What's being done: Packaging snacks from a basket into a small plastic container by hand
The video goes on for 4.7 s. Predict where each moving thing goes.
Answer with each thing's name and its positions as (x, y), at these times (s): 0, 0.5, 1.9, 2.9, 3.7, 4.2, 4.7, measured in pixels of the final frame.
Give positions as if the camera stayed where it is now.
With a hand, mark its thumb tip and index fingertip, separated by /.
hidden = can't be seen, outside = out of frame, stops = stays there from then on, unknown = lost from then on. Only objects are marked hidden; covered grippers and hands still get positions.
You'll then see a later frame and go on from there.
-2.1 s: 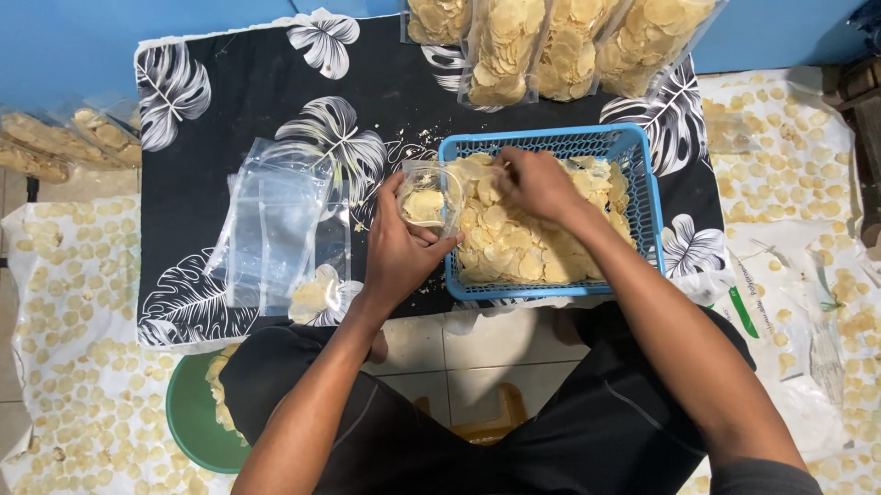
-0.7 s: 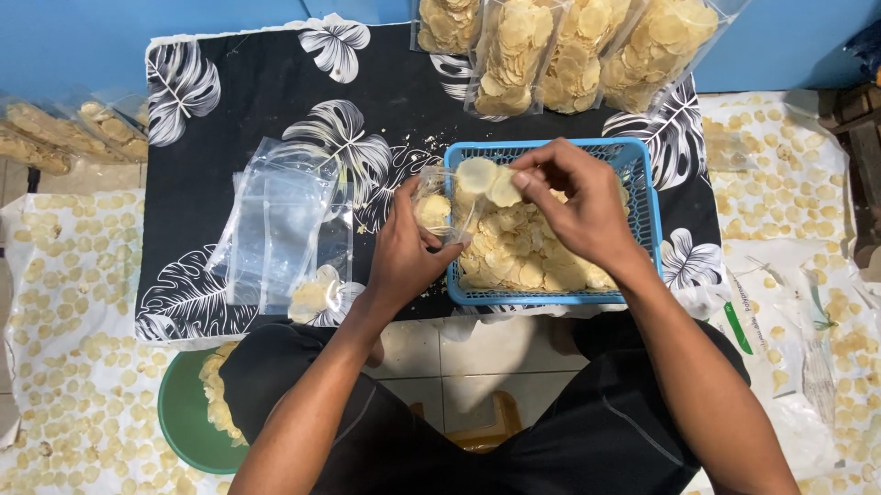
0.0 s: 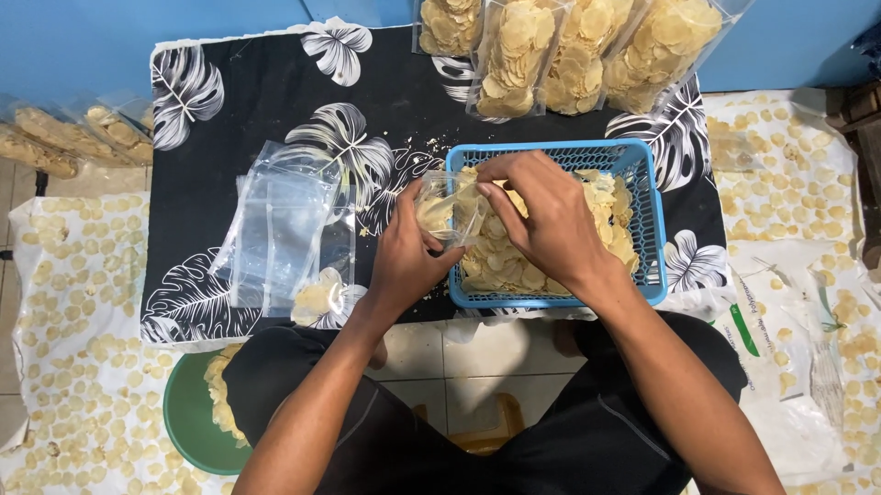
clear plastic pouch partly filled with chips: (446, 209) (446, 209) (429, 192) (441, 210) (441, 218) stops
left hand: (462, 245)/(421, 182) (460, 246)/(421, 181) (451, 224)/(401, 165) (451, 238)/(416, 166) (452, 249)/(425, 193) (443, 252)/(426, 190) (437, 255)/(426, 185)
right hand: (485, 179)/(478, 176) (496, 181)/(499, 177) (513, 252)/(491, 193) (556, 277)/(549, 206) (566, 208)/(559, 191) (574, 247)/(568, 225) (568, 222)/(568, 214)

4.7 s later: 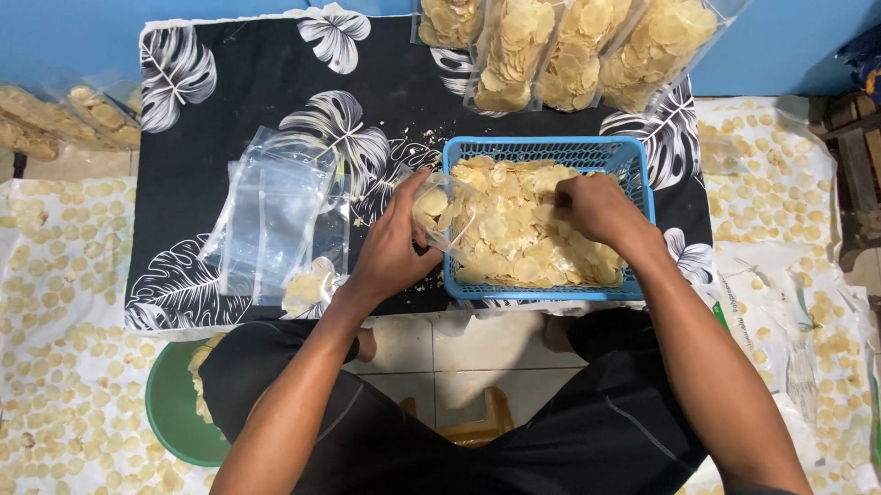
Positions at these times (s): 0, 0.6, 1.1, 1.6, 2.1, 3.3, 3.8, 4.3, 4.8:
clear plastic pouch partly filled with chips: (439, 212) (442, 211) (445, 213) (431, 201) (432, 207) (419, 196) (426, 201) (422, 197) (422, 191)
few round yellow chips: hidden (518, 179) (460, 197) hidden hidden hidden hidden hidden hidden
few round yellow chips: hidden hidden hidden hidden hidden (516, 182) (446, 196) hidden hidden
left hand: (434, 245)/(424, 175) (432, 246)/(426, 173) (435, 247)/(431, 173) (448, 228)/(412, 167) (449, 236)/(416, 173) (437, 239)/(391, 177) (452, 243)/(408, 178) (444, 226)/(388, 167) (449, 230)/(394, 172)
right hand: (562, 217)/(562, 209) (525, 178)/(526, 164) (479, 187)/(471, 181) (521, 212)/(515, 190) (522, 206)/(518, 202) (532, 186)/(527, 181) (466, 189)/(451, 178) (538, 170)/(527, 154) (474, 257)/(463, 216)

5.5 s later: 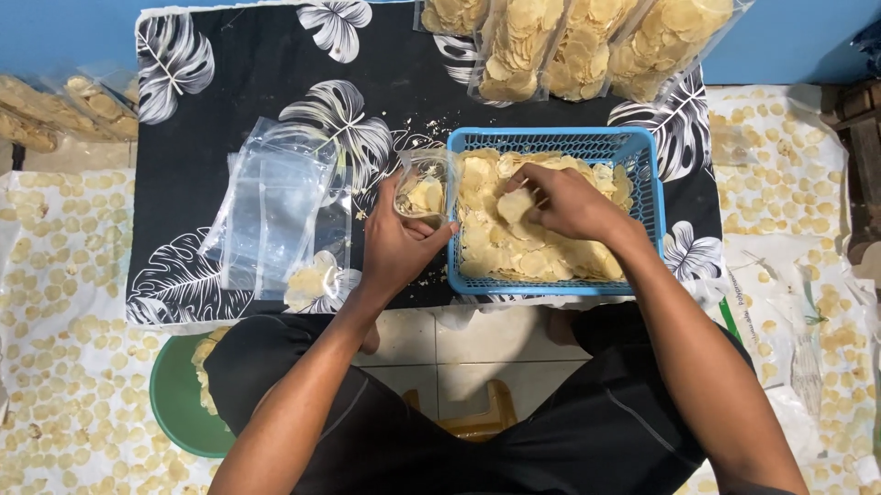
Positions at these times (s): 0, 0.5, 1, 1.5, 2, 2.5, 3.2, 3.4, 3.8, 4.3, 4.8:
clear plastic pouch partly filled with chips: (424, 188) (427, 188) (436, 194) (437, 197) (441, 191) (422, 184) (442, 196) (442, 201) (444, 198) stops
few round yellow chips: (515, 205) (537, 185) (517, 165) (461, 184) hidden hidden hidden hidden hidden hidden hidden
few round yellow chips: hidden hidden hidden hidden hidden hidden hidden hidden hidden (550, 180) (469, 182)
left hand: (455, 227)/(409, 173) (454, 226)/(410, 172) (453, 230)/(414, 174) (456, 232)/(418, 172) (472, 229)/(401, 146) (449, 234)/(402, 156) (444, 232)/(425, 167) (443, 231)/(428, 167) (443, 231)/(429, 158) (445, 229)/(430, 155) (452, 227)/(433, 151)
right hand: (533, 214)/(521, 188) (545, 188)/(540, 185) (528, 163)/(529, 158) (476, 173)/(463, 165) (317, 435)/(332, 443) (505, 234)/(477, 198) (533, 202)/(520, 174) (548, 199)/(523, 174) (539, 215)/(537, 198) (561, 179)/(556, 178) (493, 180)/(479, 156)

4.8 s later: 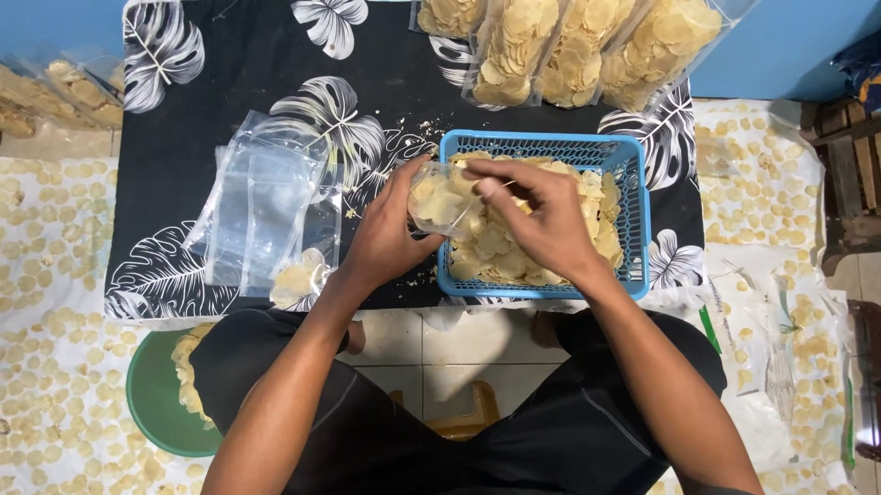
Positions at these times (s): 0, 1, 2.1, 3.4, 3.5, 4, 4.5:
clear plastic pouch partly filled with chips: (442, 199) (438, 197) (444, 195) (445, 197) (444, 197) (397, 168) (425, 181)
few round yellow chips: hidden (519, 192) hidden (444, 194) hidden hidden hidden
left hand: (443, 228)/(426, 152) (436, 229)/(418, 148) (441, 229)/(425, 149) (445, 230)/(428, 149) (445, 230)/(427, 150) (417, 209)/(357, 140) (440, 225)/(394, 141)
right hand: (485, 184)/(472, 159) (525, 189)/(525, 182) (533, 246)/(542, 217) (478, 193)/(467, 175) (480, 190)/(466, 170) (556, 148)/(552, 133) (516, 232)/(511, 209)

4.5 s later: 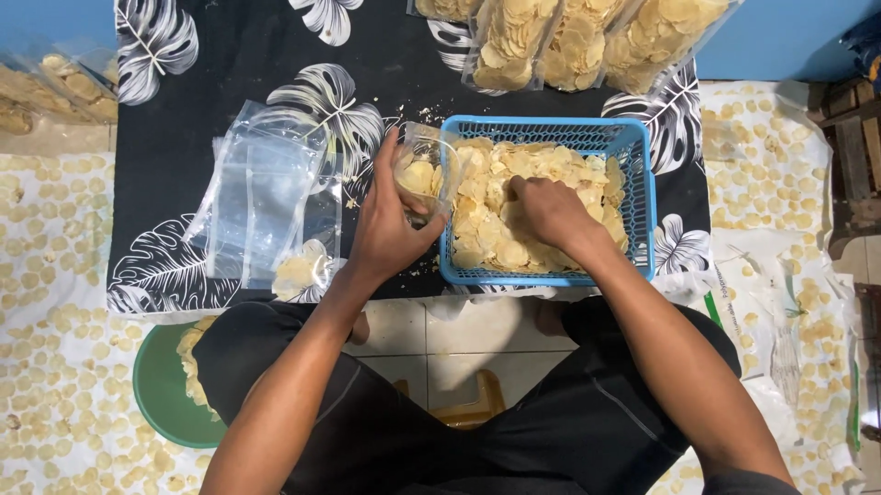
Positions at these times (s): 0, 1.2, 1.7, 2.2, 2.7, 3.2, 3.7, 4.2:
clear plastic pouch partly filled with chips: (425, 169) (436, 186) (432, 188) (435, 193) (435, 182) stops
few round yellow chips: hidden hidden hidden hidden hidden (500, 186) (521, 145) hidden
left hand: (441, 214)/(393, 129) (435, 223)/(414, 140) (437, 231)/(411, 138) (438, 232)/(409, 138) (457, 237)/(417, 132) (462, 234)/(425, 134) stops
right hand: (518, 221)/(513, 197) (532, 212)/(528, 200) (525, 170)/(524, 160) (440, 155)/(450, 157) (530, 226)/(522, 207) (513, 192)/(508, 180) (535, 148)/(535, 138) (516, 138)/(505, 121)

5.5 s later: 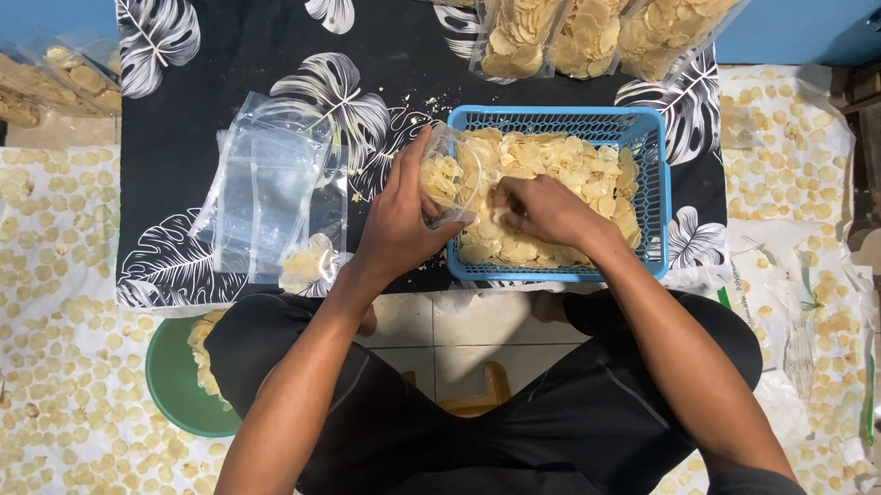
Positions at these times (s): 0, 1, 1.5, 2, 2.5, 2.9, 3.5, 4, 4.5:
clear plastic pouch partly filled with chips: (450, 175) (453, 177) (406, 143) (424, 152) (424, 158) (426, 157) stops
few round yellow chips: hidden hidden hidden hidden hidden hidden (558, 169) (554, 150) (546, 149)
left hand: (463, 220)/(429, 128) (461, 221)/(429, 127) (428, 190)/(366, 112) (446, 200)/(393, 120) (447, 202)/(396, 125) (448, 201)/(399, 126) (451, 199)/(406, 124) (449, 205)/(385, 115) (456, 213)/(407, 127)
right hand: (503, 223)/(502, 212) (498, 149)/(496, 120) (544, 125)/(539, 115) (507, 247)/(516, 214) (540, 186)/(534, 171) (576, 250)/(594, 176) (562, 196)/(554, 159) (555, 178)/(554, 155) (549, 174)/(549, 153)

